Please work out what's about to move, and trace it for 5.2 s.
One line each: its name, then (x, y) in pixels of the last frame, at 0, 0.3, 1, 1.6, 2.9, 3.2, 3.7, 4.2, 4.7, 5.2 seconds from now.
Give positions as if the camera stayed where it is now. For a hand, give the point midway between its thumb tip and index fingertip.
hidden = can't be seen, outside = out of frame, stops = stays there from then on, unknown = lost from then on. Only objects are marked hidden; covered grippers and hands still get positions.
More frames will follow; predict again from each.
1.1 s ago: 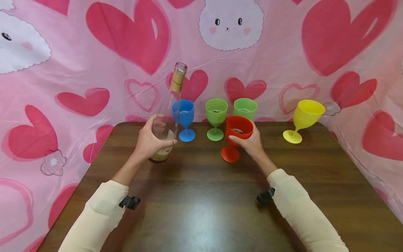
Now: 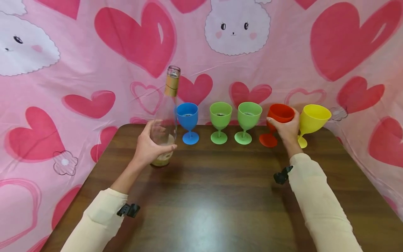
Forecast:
clear glass wine bottle: (167, 118) (168, 119) (170, 119) (171, 121) (176, 124) (181, 129) (183, 134) (182, 141) (181, 141) (179, 139)
yellow plastic goblet: (310, 124) (310, 124) (309, 125) (320, 124) (248, 144) (239, 144) stops
left hand: (168, 134) (168, 135) (170, 135) (170, 136) (173, 138) (176, 140) (175, 143) (176, 145) (177, 144) (175, 141)
right hand: (282, 111) (287, 107) (330, 107) (334, 109) (249, 133) (240, 135) (238, 133) stops

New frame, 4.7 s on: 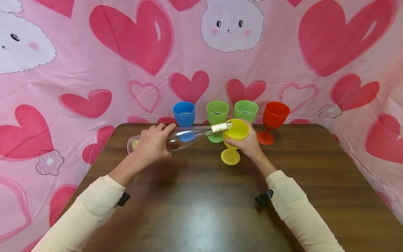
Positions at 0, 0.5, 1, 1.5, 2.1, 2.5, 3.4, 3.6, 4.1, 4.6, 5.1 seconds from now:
clear glass wine bottle: (178, 138) (175, 136) (174, 133) (174, 131) (173, 130) stops
left hand: (173, 141) (171, 138) (170, 135) (170, 132) stops

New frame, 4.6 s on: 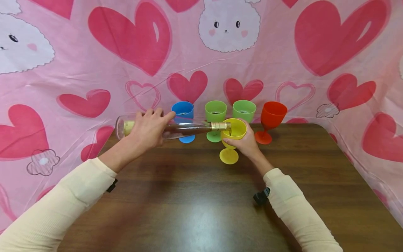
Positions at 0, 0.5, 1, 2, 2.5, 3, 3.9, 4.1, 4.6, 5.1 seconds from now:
clear glass wine bottle: (172, 127) (172, 127) (171, 127) (171, 125) (171, 125) (171, 121) stops
left hand: (168, 128) (168, 128) (167, 129) (167, 126) (168, 124) (167, 122) (167, 118) (166, 118) (166, 116) (168, 120)

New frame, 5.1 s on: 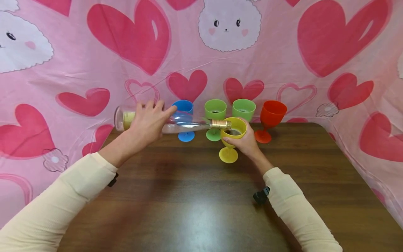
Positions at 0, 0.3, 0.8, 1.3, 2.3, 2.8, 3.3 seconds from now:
clear glass wine bottle: (171, 122) (175, 127) (181, 126) (165, 110) (150, 112) (147, 113) (145, 113)
yellow plastic goblet: (232, 138) (232, 137) (232, 138) (235, 139) (300, 129) (303, 125) (303, 126)
left hand: (168, 121) (171, 127) (176, 129) (163, 121) (153, 120) (151, 121) (149, 120)
right hand: (231, 128) (231, 128) (231, 129) (235, 130) (310, 115) stops

